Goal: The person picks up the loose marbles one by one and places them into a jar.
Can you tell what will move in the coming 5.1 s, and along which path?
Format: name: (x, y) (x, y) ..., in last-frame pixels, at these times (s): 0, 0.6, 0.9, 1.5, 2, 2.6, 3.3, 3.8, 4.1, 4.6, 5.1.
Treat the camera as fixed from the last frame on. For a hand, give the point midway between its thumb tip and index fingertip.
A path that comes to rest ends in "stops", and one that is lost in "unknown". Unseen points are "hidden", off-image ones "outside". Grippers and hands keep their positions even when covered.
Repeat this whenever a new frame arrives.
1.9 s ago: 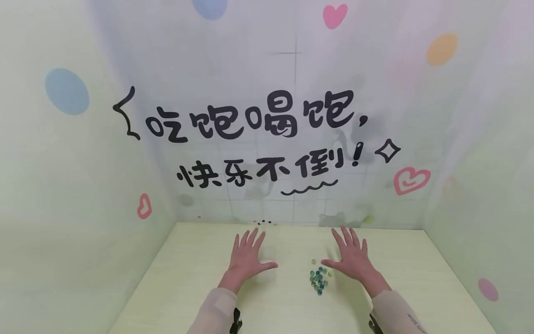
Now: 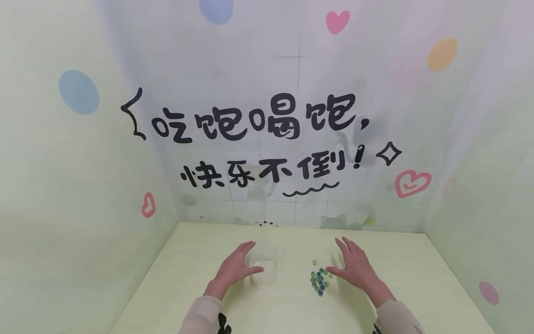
right hand: (325, 253) (324, 256) (325, 257) (323, 263) (323, 266) (324, 268) (323, 271) (324, 274) stops

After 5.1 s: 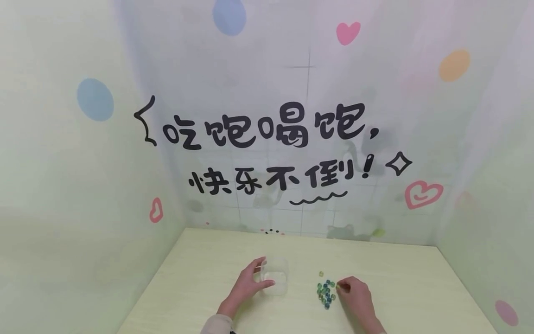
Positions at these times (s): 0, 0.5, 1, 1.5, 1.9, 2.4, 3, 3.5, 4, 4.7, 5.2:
yellow-green glass marble: (337, 284) (338, 285) (340, 283) (338, 280) (336, 278) (332, 275) (328, 275) (323, 274) (317, 272) (309, 272) (304, 273)
right hand: (332, 287) (332, 286) (333, 284) (332, 281) (329, 278) (325, 276) (320, 276) (315, 275) (309, 274) (300, 273) (296, 273)

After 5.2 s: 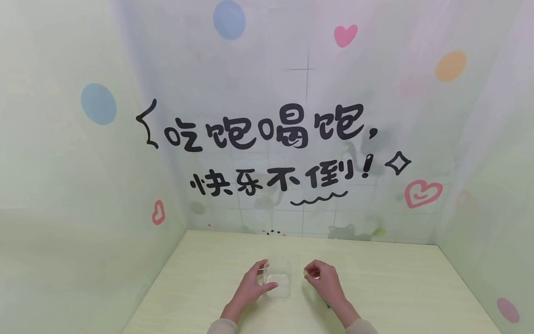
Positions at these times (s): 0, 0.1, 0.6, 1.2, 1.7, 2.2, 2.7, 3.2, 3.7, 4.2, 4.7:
yellow-green glass marble: (305, 273) (304, 273) (299, 273) (294, 274) (291, 275) (290, 274) (289, 275) (288, 276) hidden hidden hidden
right hand: (297, 273) (296, 273) (292, 274) (286, 275) stops

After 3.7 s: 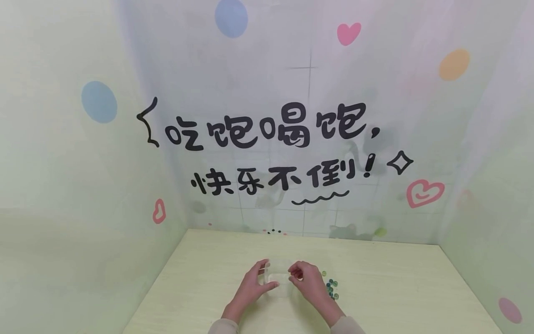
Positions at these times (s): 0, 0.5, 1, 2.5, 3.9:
right hand: (282, 275) (284, 274) (287, 274) (301, 275) (321, 281)

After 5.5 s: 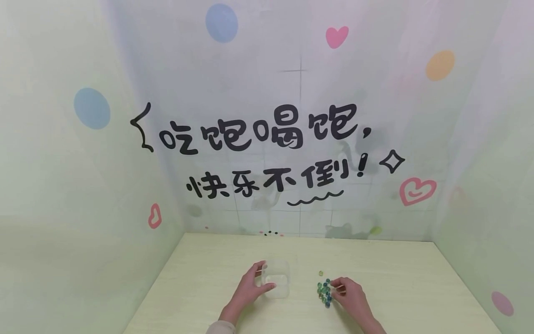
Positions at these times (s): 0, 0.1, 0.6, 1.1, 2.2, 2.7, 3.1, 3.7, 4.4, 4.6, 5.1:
green glass marble: hidden hidden (332, 289) (333, 289) (332, 290) (333, 290) (332, 290) (331, 286) (329, 282) (326, 281) (323, 279)
right hand: (325, 289) (325, 290) (326, 292) (326, 293) (326, 294) (326, 294) (326, 294) (325, 290) (323, 285) (321, 284) (315, 281)

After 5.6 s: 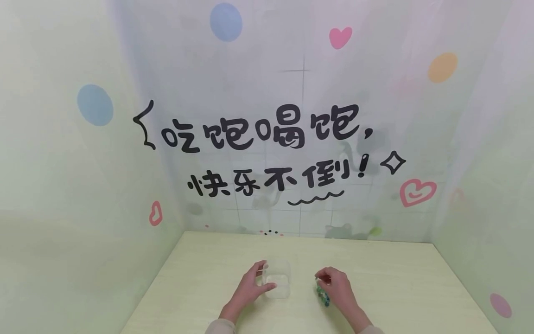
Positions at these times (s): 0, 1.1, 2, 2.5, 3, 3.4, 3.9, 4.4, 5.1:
green glass marble: (317, 277) (309, 276) (301, 273) (294, 275) (290, 276) (287, 277) hidden hidden hidden
right hand: (309, 279) (301, 277) (293, 274) (287, 275) (282, 277) (280, 277) (281, 278) (285, 276) (296, 276)

